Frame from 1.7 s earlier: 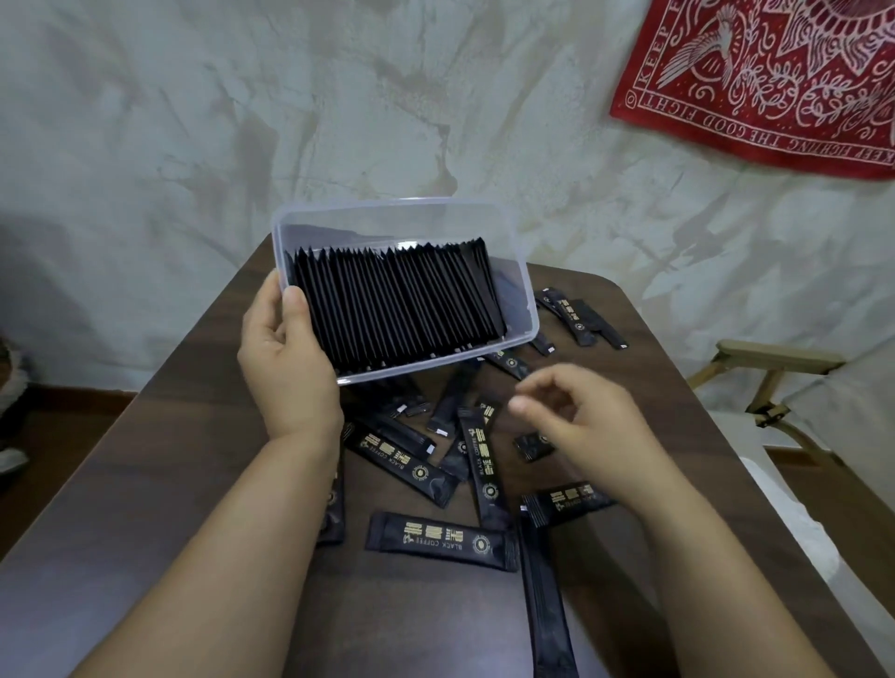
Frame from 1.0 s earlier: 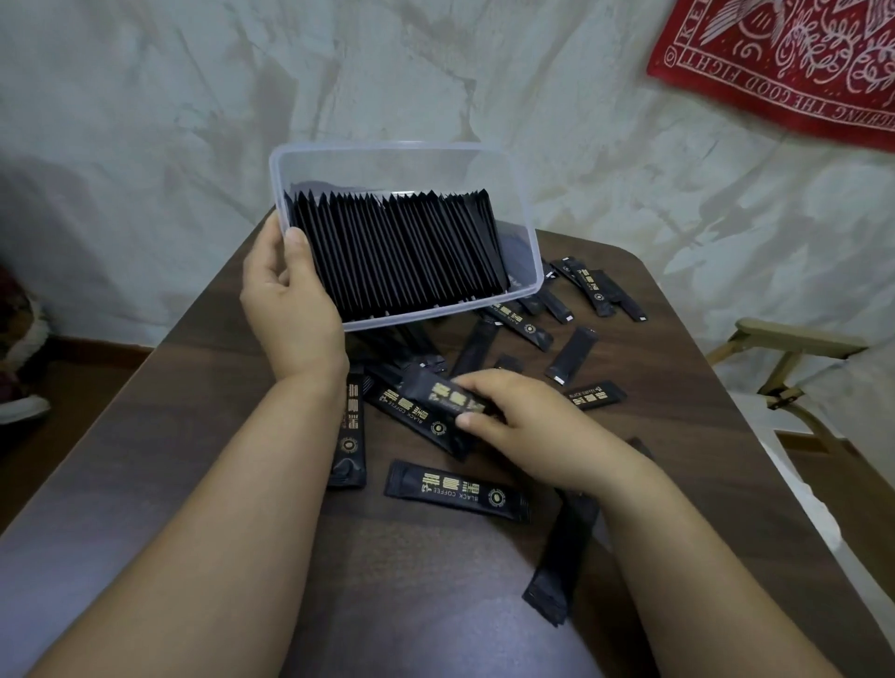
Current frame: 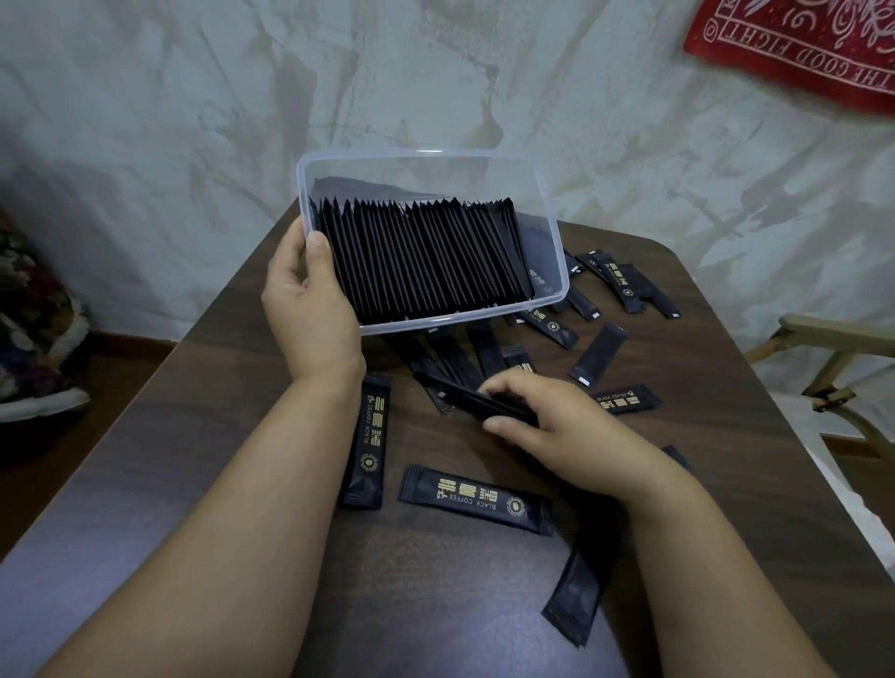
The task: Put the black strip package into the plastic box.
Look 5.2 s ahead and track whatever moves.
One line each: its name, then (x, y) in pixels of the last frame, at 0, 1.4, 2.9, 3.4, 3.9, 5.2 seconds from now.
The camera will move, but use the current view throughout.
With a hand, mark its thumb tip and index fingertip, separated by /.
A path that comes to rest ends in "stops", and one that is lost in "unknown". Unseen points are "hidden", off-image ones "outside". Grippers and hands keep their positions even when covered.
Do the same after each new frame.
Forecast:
clear plastic box: (431, 240) (488, 265) (499, 267) (500, 266) (502, 267) (507, 267)
bunch of black coffee sachets: (478, 400) (626, 275) (589, 285) (607, 260) (581, 285) (609, 275)
left hand: (308, 237)/(312, 210) (370, 247)/(371, 212) (383, 246)/(383, 212) (382, 250)/(387, 214) (388, 247)/(391, 211) (390, 250)/(395, 215)
right hand: (482, 420)/(470, 403) (605, 227)/(590, 221) (572, 291)/(580, 261) (593, 258)/(596, 258) (574, 275)/(595, 238) (611, 268)/(619, 253)

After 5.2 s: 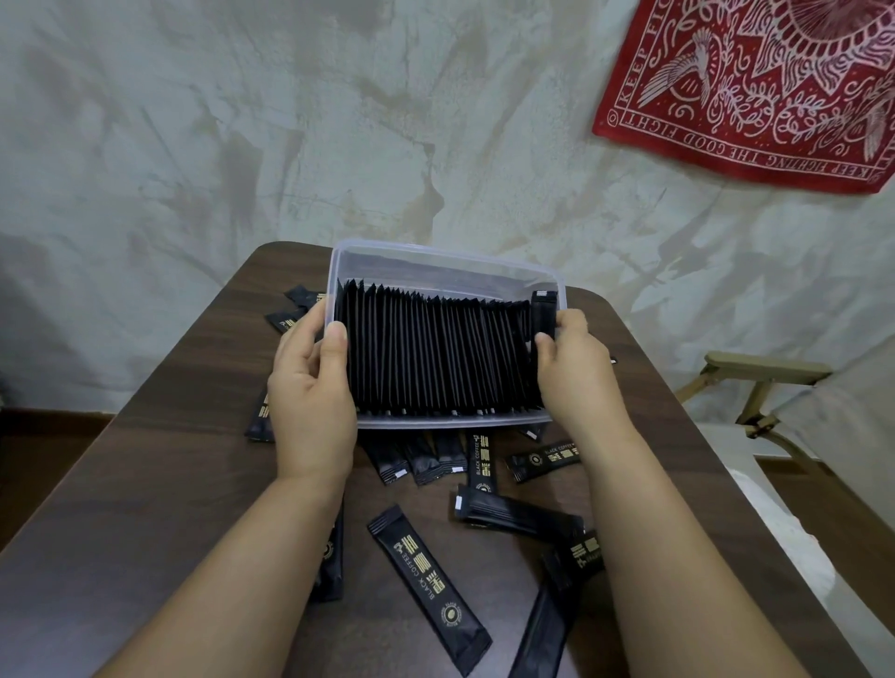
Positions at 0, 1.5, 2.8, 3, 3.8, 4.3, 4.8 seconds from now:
clear plastic box: (446, 335) (446, 337) (443, 338) (443, 335) (407, 315) (384, 312) (388, 313)
bunch of black coffee sachets: (543, 335) (527, 354) (516, 345) (518, 344) hidden hidden hidden
bunch of black coffee sachets: (429, 587) (429, 587) (429, 587) (429, 587) (429, 587) (423, 558) (498, 449)
left hand: (332, 324)/(335, 292) (331, 322)/(332, 291) (327, 323)/(330, 291) (327, 323)/(327, 291) (285, 319)/(289, 295) (271, 314)/(281, 290) (274, 315)/(281, 289)
right hand: (544, 329)/(551, 313) (534, 349)/(536, 326) (492, 380)/(506, 328) (487, 384)/(499, 333) (467, 513)/(468, 504) (408, 582)/(431, 557) (476, 451)/(469, 422)

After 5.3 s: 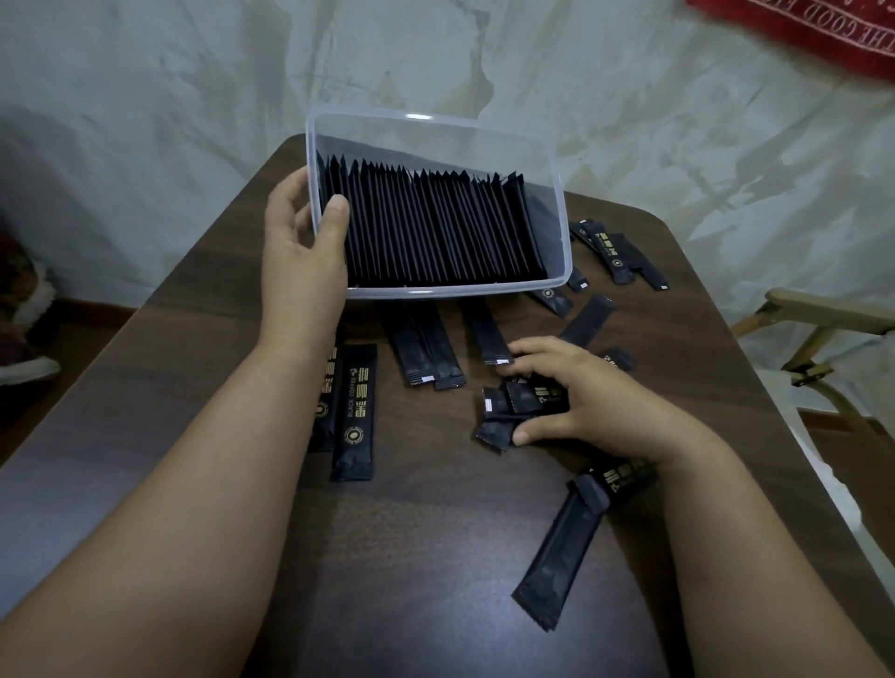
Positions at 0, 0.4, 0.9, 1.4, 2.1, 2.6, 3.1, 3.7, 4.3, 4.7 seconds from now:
clear plastic box: (438, 204) (450, 209) (458, 219) (461, 220) (465, 221) stops
bunch of black coffee sachets: (534, 397) (529, 393) (596, 315) (594, 313) (606, 172) (564, 201) (557, 232) (603, 181) (564, 239) (554, 243)
black coffee sachet: (506, 422) (497, 406) (589, 366) stops
left hand: (341, 199)/(321, 163) (345, 199)/(332, 162) (349, 203)/(346, 173) (350, 203)/(350, 173) stops
right hand: (508, 437)/(488, 364) (493, 434)/(505, 396) (553, 297)/(580, 292) (547, 314)/(561, 307) (586, 182)/(602, 165) (560, 209)/(566, 194) (569, 228)/(583, 227) (599, 186)/(608, 191) (571, 234)/(580, 221) (565, 239)/(567, 248)

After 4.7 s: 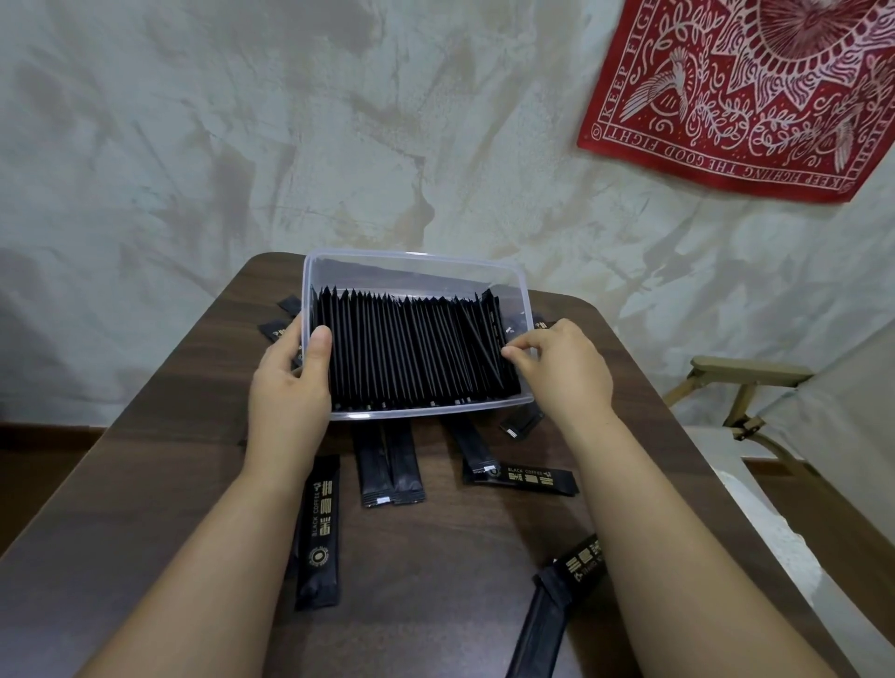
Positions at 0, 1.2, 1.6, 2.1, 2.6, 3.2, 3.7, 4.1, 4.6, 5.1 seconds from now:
bunch of black coffee sachets: (496, 343) (500, 350) (498, 346) (522, 323) (505, 345) (506, 344) (510, 345) (507, 345) (508, 345) (519, 354)
right hand: (505, 339)/(508, 346) (513, 352)/(520, 362) (475, 359)/(488, 347) (522, 335)/(529, 338) (504, 345)/(512, 335) (499, 358)/(505, 327) (515, 358)/(519, 329) (504, 355)/(508, 327) (501, 355)/(501, 332) (515, 348)/(520, 308)

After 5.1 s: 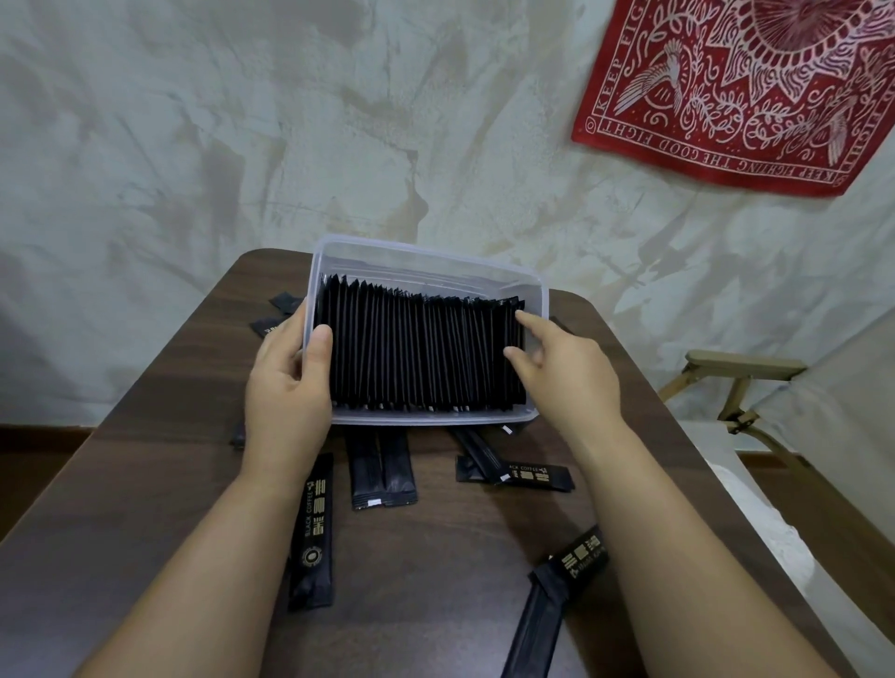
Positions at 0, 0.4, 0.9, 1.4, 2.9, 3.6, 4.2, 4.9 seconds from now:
bunch of black coffee sachets: (513, 350) (514, 353) (516, 362) (514, 357) (513, 349) (546, 293) (511, 302) (509, 349)
right hand: (509, 343)/(514, 303) (511, 340)/(508, 307) (502, 344)/(479, 287) (498, 317)/(490, 297) (507, 369)/(513, 347) (537, 322)/(546, 315) (513, 319)/(517, 324) (504, 343)/(511, 365)

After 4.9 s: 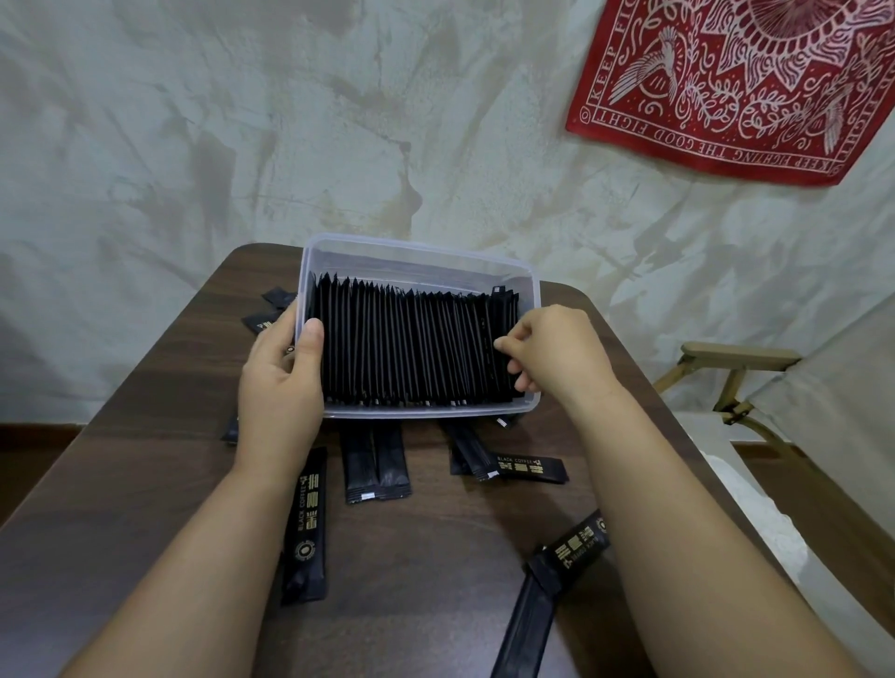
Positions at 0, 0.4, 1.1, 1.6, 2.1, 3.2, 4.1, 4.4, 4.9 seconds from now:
clear plastic box: (420, 328) (419, 327) (419, 327) (419, 330) (419, 329) (368, 305) (356, 302) stops
bunch of black coffee sachets: (529, 618) (529, 618) (529, 618) (529, 618) (529, 618) (450, 593) (441, 573) (473, 464) (464, 418)
left hand: (310, 319)/(317, 286) (311, 319)/(320, 288) (308, 321)/(312, 288) (308, 321)/(307, 287) (307, 320)/(313, 290) (244, 313)/(254, 302) (235, 311)/(248, 293) (231, 311)/(242, 289) (237, 313)/(248, 298)
right hand: (498, 335)/(505, 357) (495, 346)/(504, 339) (469, 352)/(480, 314) (444, 406)/(474, 330) (415, 401)/(427, 324) (479, 613)/(467, 497) (432, 604)/(425, 549) (455, 485)/(466, 464) (442, 442)/(467, 425)

